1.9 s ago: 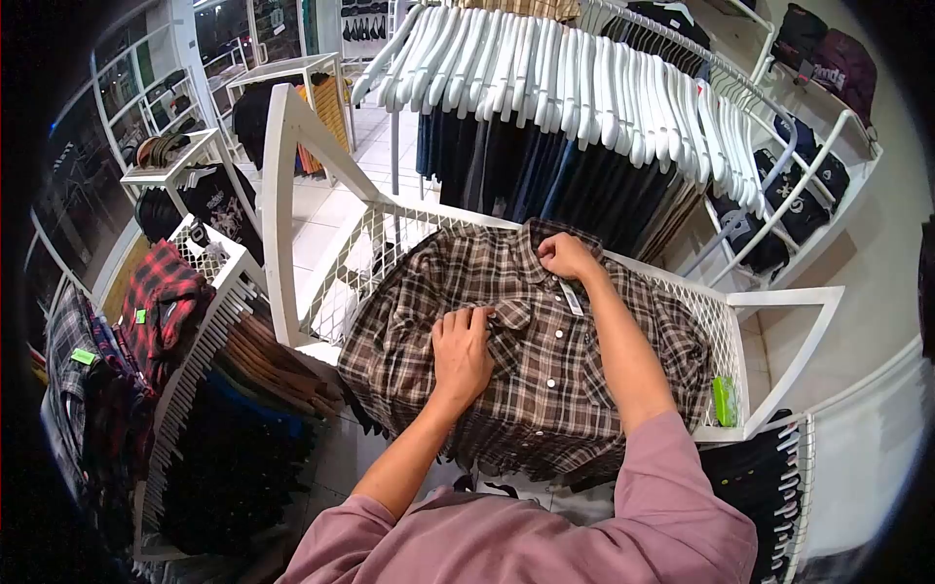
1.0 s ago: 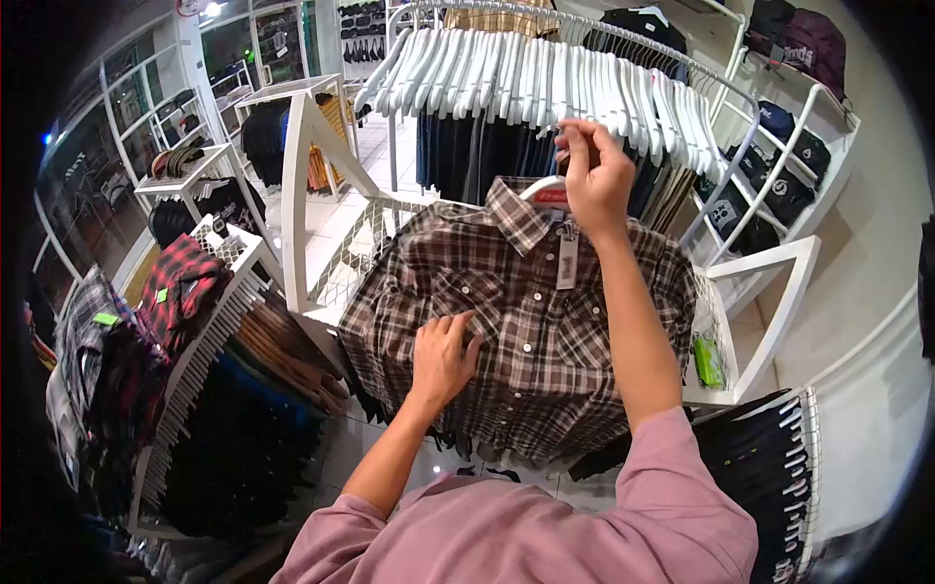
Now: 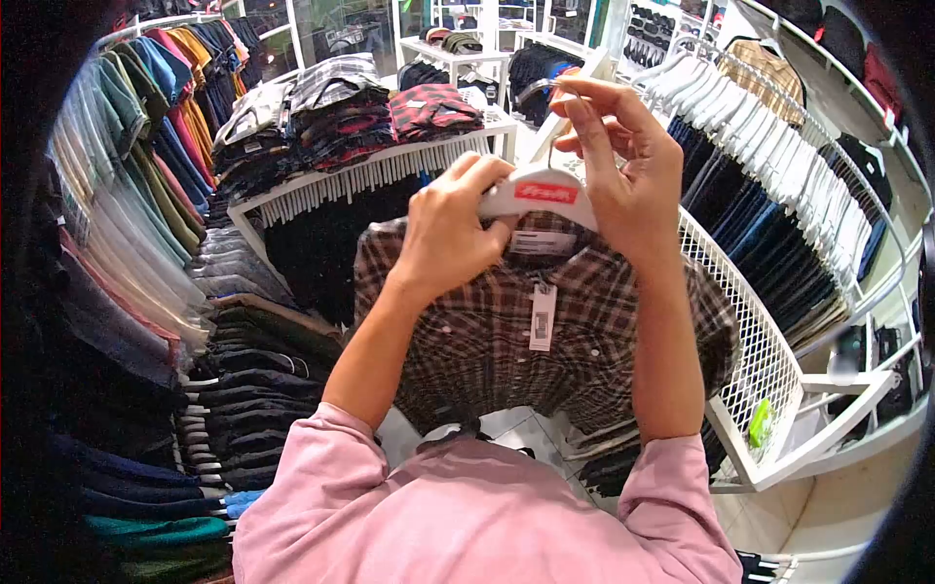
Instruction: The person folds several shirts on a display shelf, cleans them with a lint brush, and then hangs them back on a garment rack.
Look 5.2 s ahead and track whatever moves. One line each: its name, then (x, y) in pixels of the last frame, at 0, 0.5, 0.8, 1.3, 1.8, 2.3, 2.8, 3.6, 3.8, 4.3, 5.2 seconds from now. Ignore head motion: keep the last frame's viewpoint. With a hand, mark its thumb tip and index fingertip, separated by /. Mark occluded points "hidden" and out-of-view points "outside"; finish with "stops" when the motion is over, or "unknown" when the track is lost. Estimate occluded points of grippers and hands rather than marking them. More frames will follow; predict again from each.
brown plaid shirt on white hanger: (533, 333) (495, 320) (577, 365) (648, 415) (611, 422) (484, 343) (435, 294) (442, 293) (447, 291) (452, 288) (461, 255)
green lint brush: (760, 422) (760, 422) (760, 422) (765, 414) (662, 376) (556, 283) (539, 239) (497, 248) (569, 246) (566, 243) (461, 308)
left hand: (508, 214)/(506, 180) (497, 222)/(491, 192) (615, 315)/(630, 282) (684, 358)/(680, 331) (646, 340)/(620, 331) (511, 259)/(490, 259) (448, 227)/(433, 237) (454, 229)/(438, 241) (443, 227)/(429, 240) (449, 233)/(435, 246) (472, 170)/(469, 171)
right hand: (572, 109)/(568, 91) (622, 317)/(640, 315) (673, 384)/(699, 381) (758, 414)/(779, 411) (648, 390)/(692, 363) (549, 298)/(589, 264) (519, 243)/(554, 220) (488, 256)/(512, 220) (558, 243)/(583, 232) (557, 243)/(583, 227) (461, 325)/(469, 277)

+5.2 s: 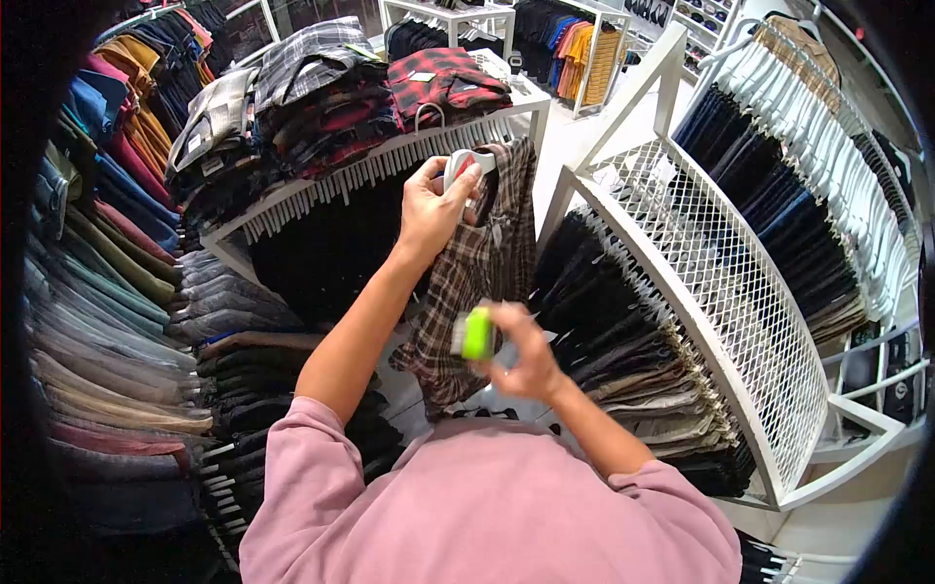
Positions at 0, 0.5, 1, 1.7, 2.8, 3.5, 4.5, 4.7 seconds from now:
brown plaid shirt on white hanger: (470, 274) (457, 285) (451, 294) (443, 291) (437, 312) (456, 333) (469, 316) (472, 328)
green lint brush: (473, 334) (494, 266) (487, 246) (469, 300) (560, 214) (508, 296) (581, 216) (543, 228)
left hand: (479, 169)/(474, 167) (466, 161)/(462, 163) (482, 170)/(479, 168) (464, 180)/(463, 180) (463, 259)/(439, 239) (485, 242)/(453, 222) (419, 240)/(435, 255) (449, 259)/(462, 260)
right hand: (474, 356)/(482, 306) (483, 292)/(510, 239) (467, 276)/(496, 228) (462, 327)/(484, 275) (553, 225)/(574, 194) (475, 330)/(492, 278) (566, 218)/(603, 194) (530, 238)/(558, 198)

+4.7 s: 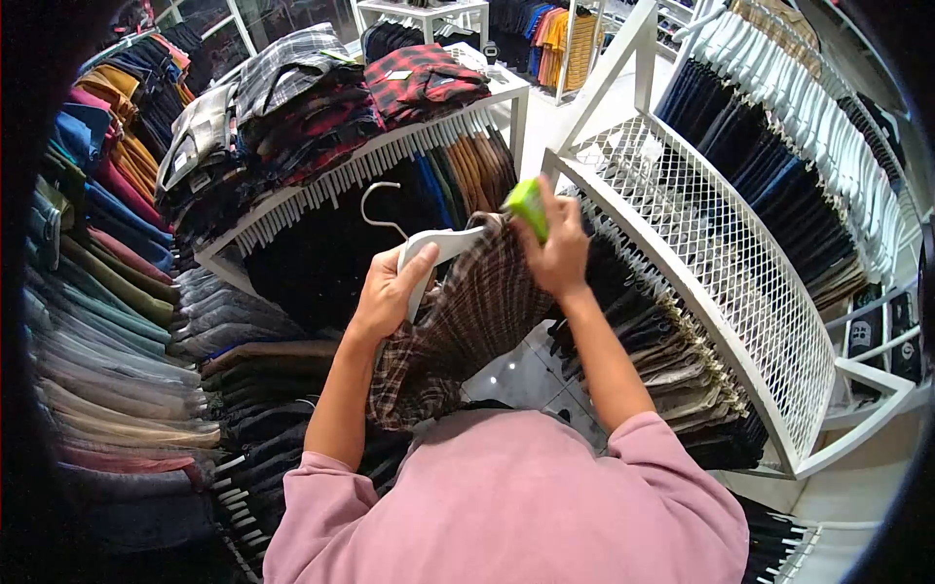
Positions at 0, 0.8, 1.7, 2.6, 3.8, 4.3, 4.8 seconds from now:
brown plaid shirt on white hanger: (465, 314) (471, 265) (440, 258) (457, 287) (441, 261) (595, 339) (715, 463)
green lint brush: (527, 209) (444, 294) (396, 378) (605, 192) (620, 200) (754, 332) (814, 413)
left hand: (435, 247)/(449, 247) (426, 179)/(441, 195) (398, 154)/(417, 168) (413, 205)/(433, 210) (438, 186)/(462, 189) (610, 291)/(617, 289) (741, 450)/(740, 427)
right hand: (516, 220)/(540, 178) (419, 322)/(453, 267) (419, 384)/(391, 351) (591, 189)/(627, 173) (603, 203)/(638, 188) (748, 335)/(772, 335) (804, 412)/(824, 415)

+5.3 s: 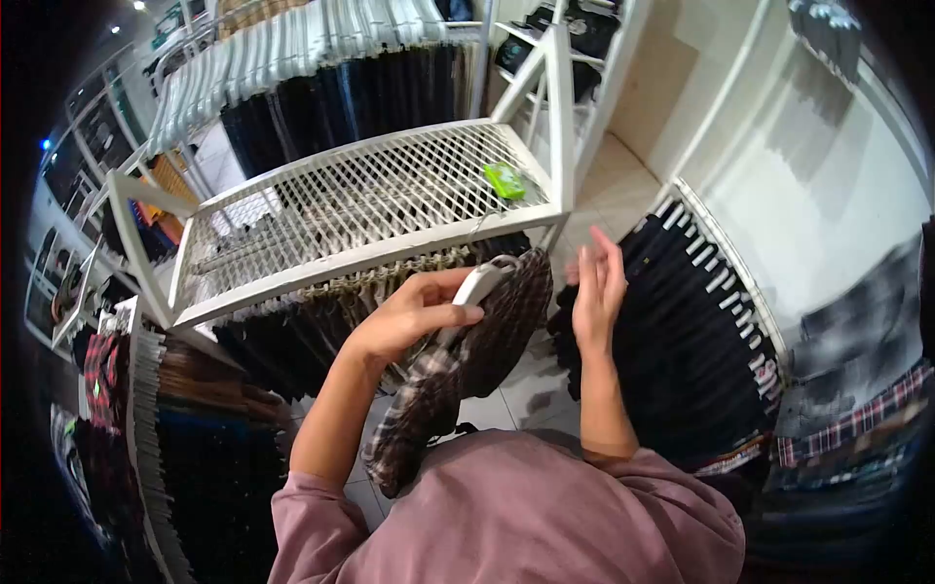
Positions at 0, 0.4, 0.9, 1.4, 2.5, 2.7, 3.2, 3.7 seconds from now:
brown plaid shirt on white hanger: (460, 358) (578, 364) (770, 336) (886, 312) (900, 303) (903, 303) (898, 305) (881, 297)
left hand: (478, 319)/(493, 281) (685, 270)/(675, 228) (881, 243)/(859, 220) (894, 389)/(899, 307) (823, 353)/(820, 333) (827, 357)/(822, 346) (798, 351)/(803, 344) (767, 375)/(771, 367)
right hand: (584, 250)/(591, 229) (583, 396)/(663, 330) (810, 386)/(852, 342) unknown

